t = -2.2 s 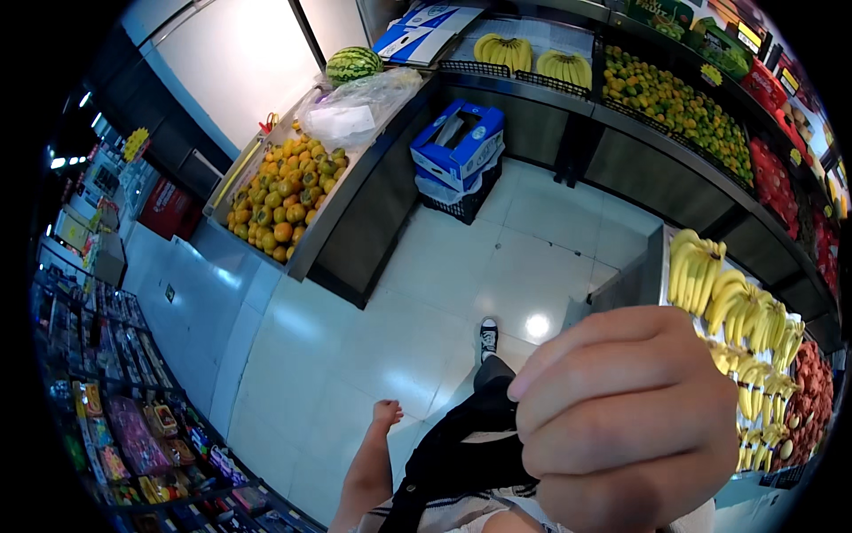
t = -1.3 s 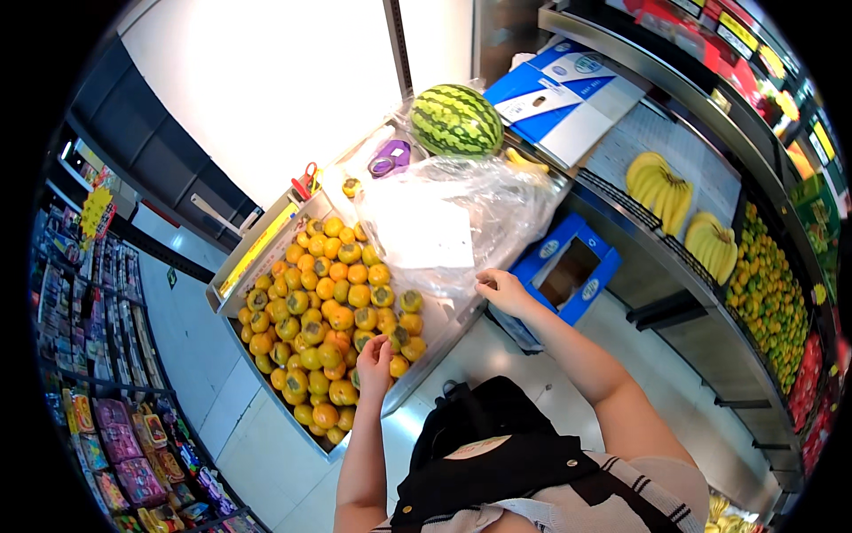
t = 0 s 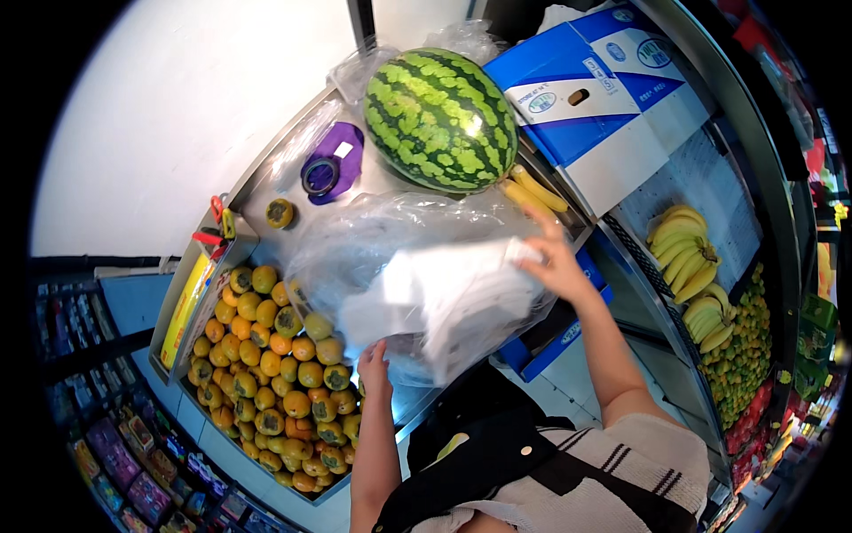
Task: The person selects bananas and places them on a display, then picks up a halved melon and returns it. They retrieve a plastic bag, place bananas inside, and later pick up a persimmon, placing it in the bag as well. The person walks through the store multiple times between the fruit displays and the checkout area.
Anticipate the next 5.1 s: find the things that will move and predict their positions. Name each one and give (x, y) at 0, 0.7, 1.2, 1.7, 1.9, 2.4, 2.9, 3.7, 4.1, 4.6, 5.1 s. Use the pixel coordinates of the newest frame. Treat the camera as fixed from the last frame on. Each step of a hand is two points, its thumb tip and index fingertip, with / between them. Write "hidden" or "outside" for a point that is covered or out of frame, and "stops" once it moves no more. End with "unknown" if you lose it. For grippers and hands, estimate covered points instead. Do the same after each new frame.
white foam packing sheet: (439, 286) (349, 331) (283, 377) (501, 286) (593, 344) (587, 390) (565, 315) (634, 288) outside outside outside
large crumpled clear plastic liner: (419, 273) (409, 274) (356, 230) outside (598, 77) (524, 321) (543, 299) (546, 316) stops
left hand: (381, 343)/(378, 345) (335, 335)/(369, 323) (282, 285)/(310, 278) outside (604, 121)/(615, 124) (525, 334)/(515, 329) (558, 320)/(549, 305) (449, 400)/(452, 385) outside outside outside
right hand: (518, 267)/(518, 255) (386, 352)/(363, 335) (411, 386)/(368, 347) (551, 349)/(540, 340) (613, 390)/(604, 385) (595, 407)/(593, 402) (547, 303)/(543, 301) (597, 319)/(605, 299) outside outside outside

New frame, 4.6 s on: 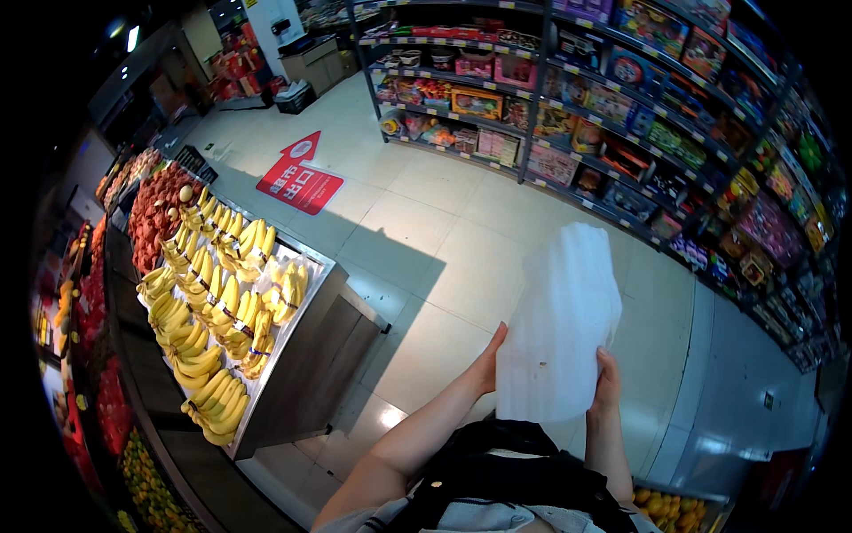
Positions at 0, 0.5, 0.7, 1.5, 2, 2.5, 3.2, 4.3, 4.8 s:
white foam packing sheet: (559, 326) (456, 170) (401, 153) (312, 102) (291, 89) (286, 85) (282, 87) (289, 95) (289, 95)
left hand: (504, 322)/(535, 332) (384, 194)/(409, 204) (352, 181)/(380, 192) (315, 94)/(314, 99) (291, 81)/(289, 85) (284, 78)/(282, 80) (280, 80)/(278, 84) (283, 85)/(285, 87) (263, 92)/(265, 95)
right hand: (600, 349)/(583, 336) (439, 168)/(435, 166) (377, 143)/(374, 144) (322, 85)/(321, 82) (294, 78)/(290, 78) (316, 57)/(317, 58) (330, 58)/(334, 59) (308, 64)/(310, 65) (313, 37)/(313, 38)

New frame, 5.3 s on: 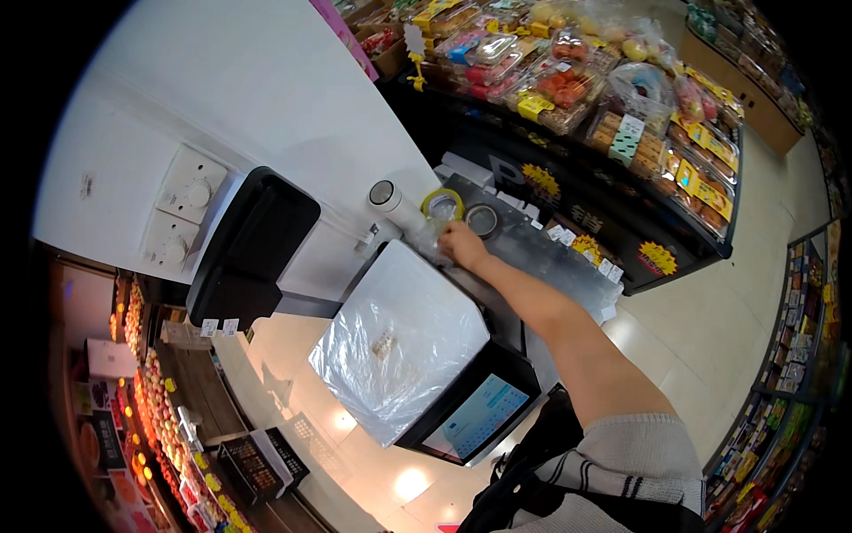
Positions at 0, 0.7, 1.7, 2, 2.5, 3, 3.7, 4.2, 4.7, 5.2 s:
small clear produce bag: (429, 240) (378, 475) outside outside outside outside outside hidden hidden hidden
left hand: outside (389, 529)/outside outside outside outside outside outside unknown
right hand: (439, 253)/(436, 237) (369, 429)/(366, 435) outside outside outside outside unknown

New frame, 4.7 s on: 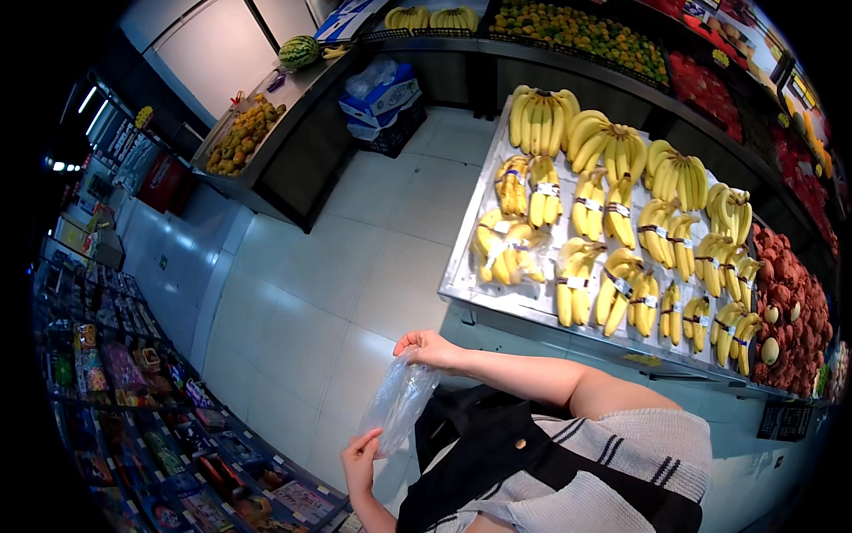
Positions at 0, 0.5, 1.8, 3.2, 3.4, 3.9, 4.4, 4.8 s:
pair of loose bananas: (334, 52) (334, 52) (333, 48) (309, 71) (313, 80) stops
small clear produce bag: (399, 404) (301, 222) (297, 78) (312, 70) stops
left hand: (376, 439)/(376, 430) (285, 241)/(281, 213) (285, 85)/(282, 83) (309, 74)/(303, 73) (308, 78)/(303, 77) (298, 76)/(296, 71) (297, 80)/(296, 78) (299, 67)/(300, 68)
right hand: (407, 360)/(400, 354) (325, 217)/(313, 211) (335, 55)/(339, 46) (311, 66)/(307, 67) (316, 74)/(312, 76) stops

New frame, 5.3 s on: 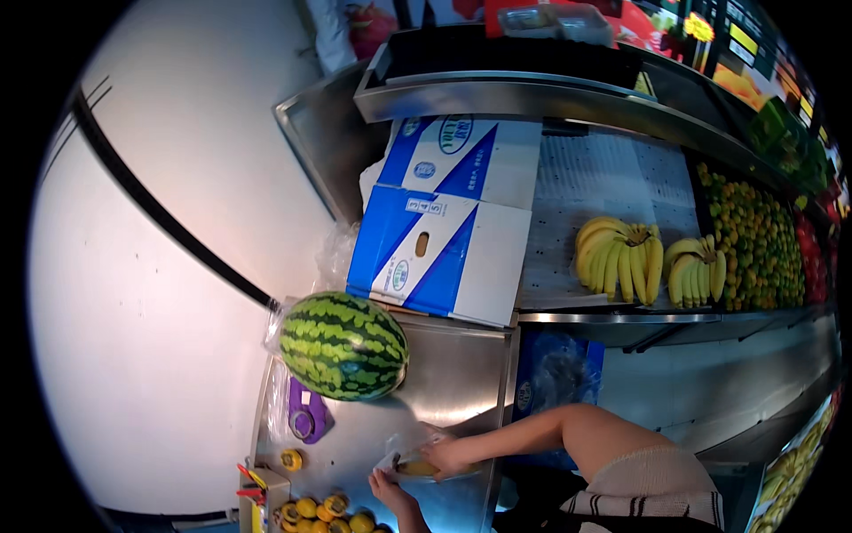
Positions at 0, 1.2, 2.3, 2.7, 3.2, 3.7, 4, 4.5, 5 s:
pair of loose bananas: (417, 466) (442, 387) (455, 370) (455, 370) (455, 370) (449, 369) (467, 366) (447, 358) (471, 344)
small clear produce bag: (415, 456) (435, 388) (473, 380) (467, 375) (471, 365) (464, 370) (473, 366) (448, 362) (473, 351)
left hand: (378, 470)/(386, 469) (401, 430)/(397, 414) (514, 420)/(500, 403) (527, 413)/(512, 398) (464, 511)/(462, 506) (434, 386)/(417, 381) (472, 367)/(454, 365) (439, 354)/(439, 351) (478, 368)/(476, 363)
right hand: (439, 479)/(435, 459) (460, 380)/(461, 356) (507, 397)/(506, 392) (494, 356)/(484, 346) (503, 360)/(503, 351) (490, 357)/(498, 336) (494, 353)/(498, 350) (458, 339)/(445, 346) (475, 363)/(483, 338)

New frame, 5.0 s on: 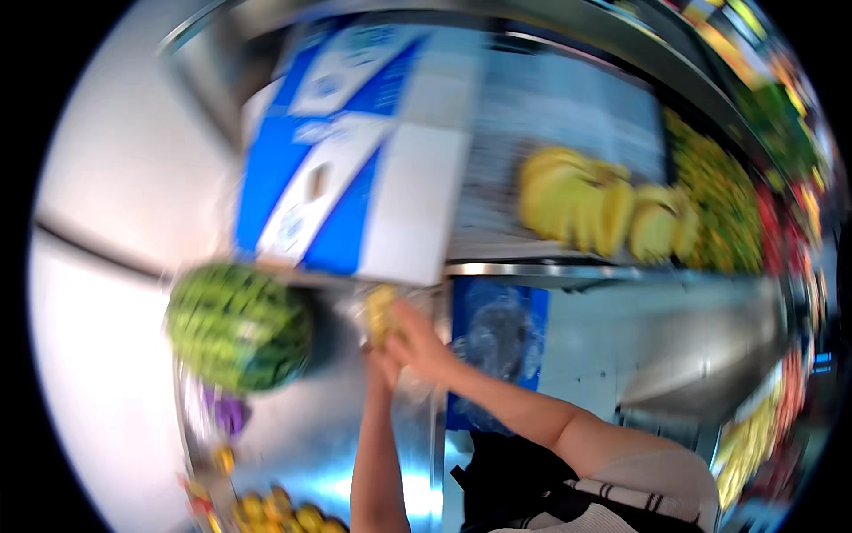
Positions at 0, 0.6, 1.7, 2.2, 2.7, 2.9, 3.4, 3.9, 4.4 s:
pair of loose bananas: (382, 314) (363, 350) hidden hidden hidden hidden hidden hidden hidden
small clear produce bag: (385, 324) (365, 353) hidden hidden hidden hidden hidden hidden hidden
small clear produce bag: (191, 404) (191, 404) outside outside outside outside outside (727, 515) (747, 504)
left hand: (395, 337)/(393, 329) outside outside outside outside outside outside (740, 512)/(739, 512) (760, 495)/(759, 496)
right hand: (389, 341)/(397, 305) (216, 426)/(204, 422) outside outside outside outside outside (736, 529)/(734, 528) (747, 513)/(748, 510)

